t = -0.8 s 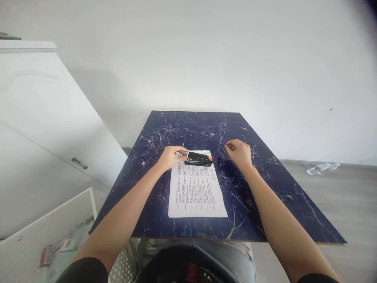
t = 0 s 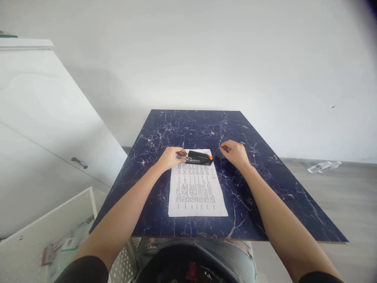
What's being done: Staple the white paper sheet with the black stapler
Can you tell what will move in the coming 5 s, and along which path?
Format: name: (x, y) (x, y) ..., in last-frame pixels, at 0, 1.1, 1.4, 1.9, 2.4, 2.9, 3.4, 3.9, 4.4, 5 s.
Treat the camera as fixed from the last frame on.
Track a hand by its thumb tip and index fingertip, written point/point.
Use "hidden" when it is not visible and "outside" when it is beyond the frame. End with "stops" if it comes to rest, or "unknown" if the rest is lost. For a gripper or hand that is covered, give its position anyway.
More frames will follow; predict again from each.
small strip of metal staples: (181, 155) hidden hidden (183, 145) (183, 145) hidden hidden hidden hidden hidden
left hand: (185, 162)/(187, 156) (184, 160)/(187, 159) (184, 160)/(187, 160) (183, 148)/(183, 147) (184, 152)/(184, 147) (185, 160)/(188, 152) (183, 161)/(185, 157) (183, 159)/(184, 157) (187, 158)/(192, 154) (164, 148)/(165, 147)
right hand: (223, 148)/(221, 149) (215, 152)/(213, 154) (214, 153)/(213, 155) (215, 152)/(213, 155) (215, 153)/(213, 155) (215, 154)/(213, 156) (214, 154)/(213, 156) (209, 164)/(206, 153) (208, 164)/(205, 153) (206, 163)/(205, 157)

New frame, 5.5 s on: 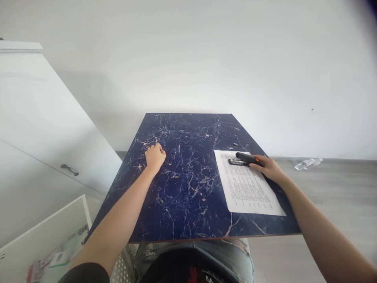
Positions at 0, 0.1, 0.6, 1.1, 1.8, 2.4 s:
left hand: (161, 151)/(162, 150) (161, 150)/(162, 150) (162, 150)/(162, 151) (181, 158)/(178, 164) stops
right hand: (249, 164)/(248, 158) (253, 164)/(252, 159) (234, 148)/(233, 153) (184, 156)/(184, 159) (185, 157)/(185, 159) (189, 177)/(188, 177)

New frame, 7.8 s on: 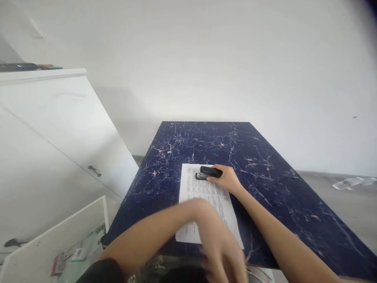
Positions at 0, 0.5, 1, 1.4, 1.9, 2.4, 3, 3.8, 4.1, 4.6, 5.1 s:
black stapler with orange button: (210, 173) (237, 165) (235, 166) (233, 166) (232, 166) (231, 167) (224, 165) (224, 166) (227, 167) stops
white printed paper sheet: (206, 197) (204, 202) stops
left hand: (222, 280)/(214, 277) (209, 172)/(208, 166) (209, 174)/(210, 165) (211, 175)/(212, 170) stops
right hand: (210, 176)/(213, 173) (235, 168)/(237, 165) (234, 169)/(234, 165) (232, 169)/(232, 165) (231, 169)/(228, 164) (238, 153)/(232, 154) (225, 157)/(225, 163) (223, 158)/(223, 163) (221, 159)/(221, 163) stops

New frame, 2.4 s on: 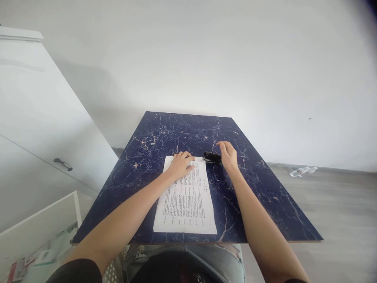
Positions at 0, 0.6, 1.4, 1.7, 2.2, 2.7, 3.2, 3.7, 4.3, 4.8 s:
black stapler with orange button: (213, 158) (206, 156) (206, 157) (209, 158) (211, 156) (210, 156) (209, 156) (214, 157) (209, 156) (200, 160)
white printed paper sheet: (186, 193) (185, 193) (186, 194) (186, 194) (186, 194) (185, 194) (186, 194) (187, 194) (194, 191) (195, 188)
left hand: (194, 166)/(194, 161) (194, 166)/(194, 161) (194, 166)/(195, 161) (194, 166)/(195, 162) (193, 166)/(194, 162) (193, 166)/(194, 162) (194, 167)/(194, 162) (194, 167)/(194, 163) (195, 170)/(198, 162) (195, 174)/(194, 157)
right hand: (219, 145)/(214, 146) (208, 149)/(207, 155) (205, 150)/(206, 155) (204, 151)/(204, 155) (203, 151)/(204, 154) (202, 152)/(202, 154) (212, 145)/(211, 153) (217, 146)/(216, 154) (214, 145)/(213, 157) (204, 148)/(205, 160)

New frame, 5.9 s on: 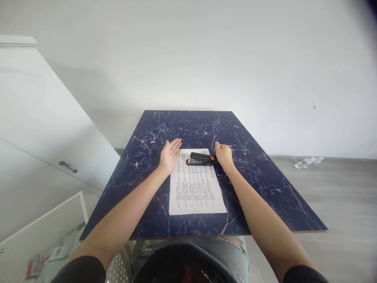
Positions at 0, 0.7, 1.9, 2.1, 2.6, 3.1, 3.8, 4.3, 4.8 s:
black stapler with orange button: (200, 159) (200, 159) (192, 152) (196, 149) (196, 159) stops
left hand: (168, 140)/(180, 137) (167, 142)/(179, 139) (171, 142)/(182, 141) (171, 143)/(177, 143) (168, 146)/(164, 144) (190, 158)/(189, 150) (164, 139)/(167, 138) (153, 146)/(157, 142) (154, 145)/(157, 142)
right hand: (216, 143)/(216, 154) (212, 145)/(211, 153) (197, 157)/(187, 156) (203, 150)/(198, 146) (194, 165)/(195, 159) (191, 161)/(187, 156) (234, 138)/(233, 138) (237, 144)/(235, 141) (233, 147)/(228, 143)

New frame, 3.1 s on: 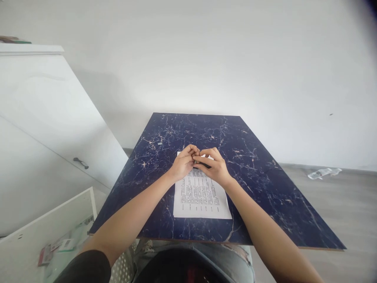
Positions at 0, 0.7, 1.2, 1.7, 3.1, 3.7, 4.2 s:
black stapler with orange button: (199, 164) (199, 164) (199, 164) (199, 164) (204, 159) stops
left hand: (197, 161)/(196, 153) (171, 142)/(174, 140) (161, 147)/(164, 144) (161, 147)/(164, 144) (186, 152)/(187, 150) (192, 159)/(192, 152) (191, 159)/(190, 150)
right hand: (197, 164)/(193, 159) (242, 143)/(241, 144) (245, 150)/(242, 147) (240, 153)/(235, 148) (206, 163)/(205, 157) stops

